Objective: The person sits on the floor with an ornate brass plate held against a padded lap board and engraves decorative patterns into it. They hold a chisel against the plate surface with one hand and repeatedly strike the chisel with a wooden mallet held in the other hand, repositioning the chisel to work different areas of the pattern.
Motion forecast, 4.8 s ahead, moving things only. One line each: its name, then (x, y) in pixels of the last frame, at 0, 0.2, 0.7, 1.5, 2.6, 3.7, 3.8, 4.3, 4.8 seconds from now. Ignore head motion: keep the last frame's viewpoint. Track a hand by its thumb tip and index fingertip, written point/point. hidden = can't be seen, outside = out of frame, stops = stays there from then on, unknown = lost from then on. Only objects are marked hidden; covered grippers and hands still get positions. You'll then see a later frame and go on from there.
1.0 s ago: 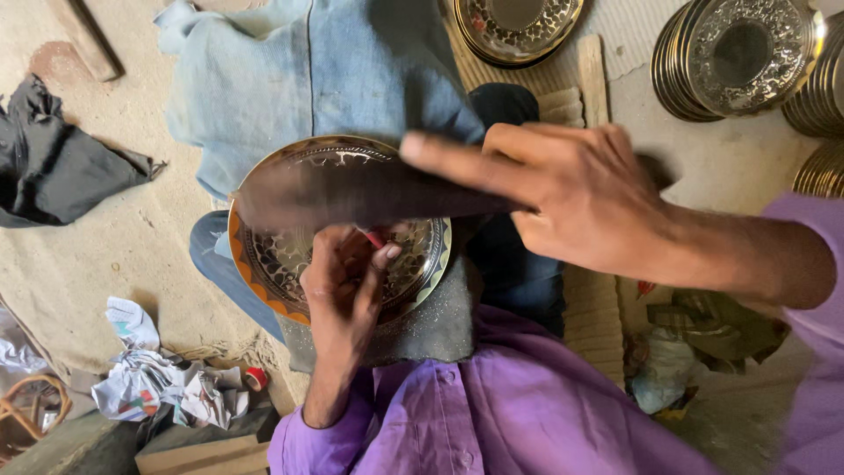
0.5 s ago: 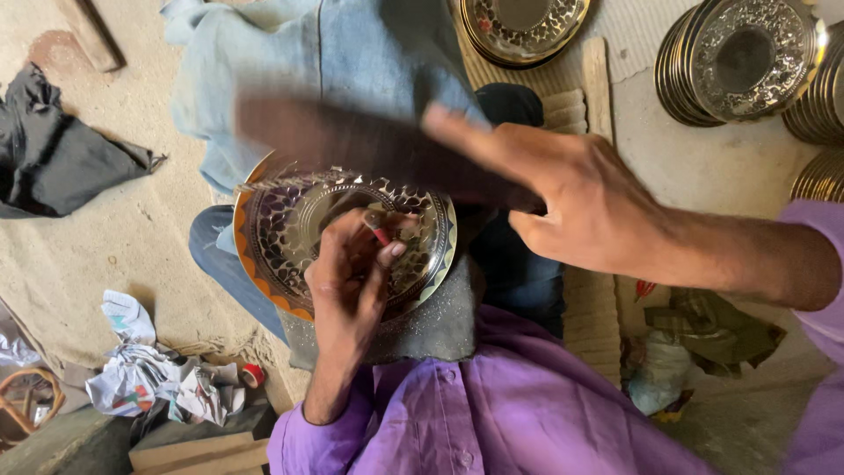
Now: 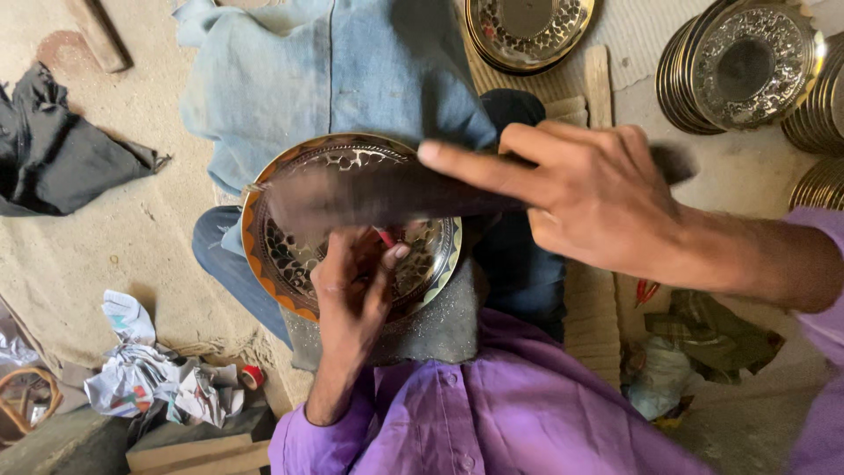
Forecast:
dark wooden mallet: (455, 189) (458, 189) (449, 183) (425, 204) (453, 201) (433, 170) (464, 200) (427, 171) (417, 189)
red-handled chisel: (386, 239) (387, 238) (385, 238) (366, 254) (369, 252) (366, 250) (367, 255) (368, 249) (362, 250)
left hand: (396, 249)/(384, 223) (397, 248)/(385, 225) (397, 249)/(381, 224) (380, 261)/(352, 251) (382, 260)/(361, 244) (381, 262)/(362, 231) (381, 261)/(362, 230) (380, 266)/(364, 239) (375, 260)/(350, 232)
right hand: (536, 205)/(438, 129) (535, 204)/(440, 133) (546, 186)/(438, 154) (487, 219)/(413, 158) (521, 211)/(412, 158) (533, 202)/(432, 165) (533, 202)/(426, 165) (525, 217)/(418, 152) (511, 207)/(407, 163)

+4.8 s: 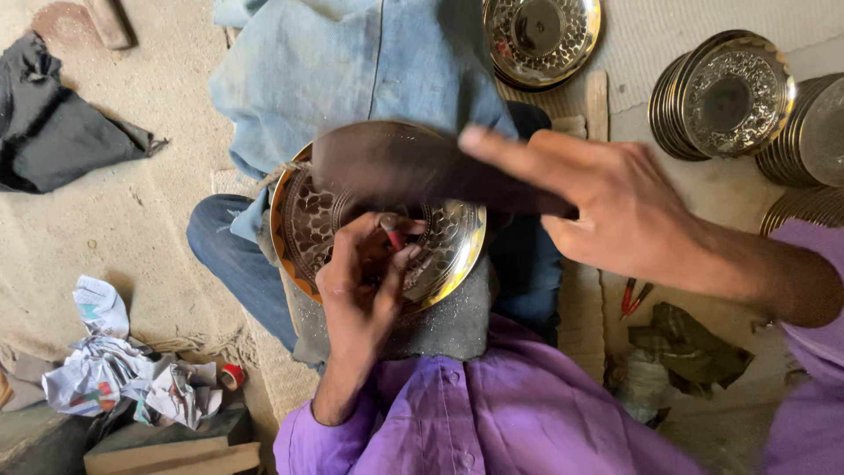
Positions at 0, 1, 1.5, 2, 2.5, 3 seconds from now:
dark wooden mallet: (468, 177) (625, 299) (571, 307) (665, 332) (612, 298) (588, 286)
red-handled chisel: (396, 237) (471, 280) (470, 289) (474, 282) stops
left hand: (407, 248)/(387, 218) (447, 283)/(506, 274) (451, 300)/(511, 285) (458, 302)/(508, 278) (449, 287)/(512, 272) (457, 294)/(515, 271)
right hand: (550, 202)/(471, 148) (565, 317)/(613, 292) (560, 325)/(591, 313) (571, 315)/(643, 309) (571, 305)/(629, 273) (578, 305)/(618, 277)

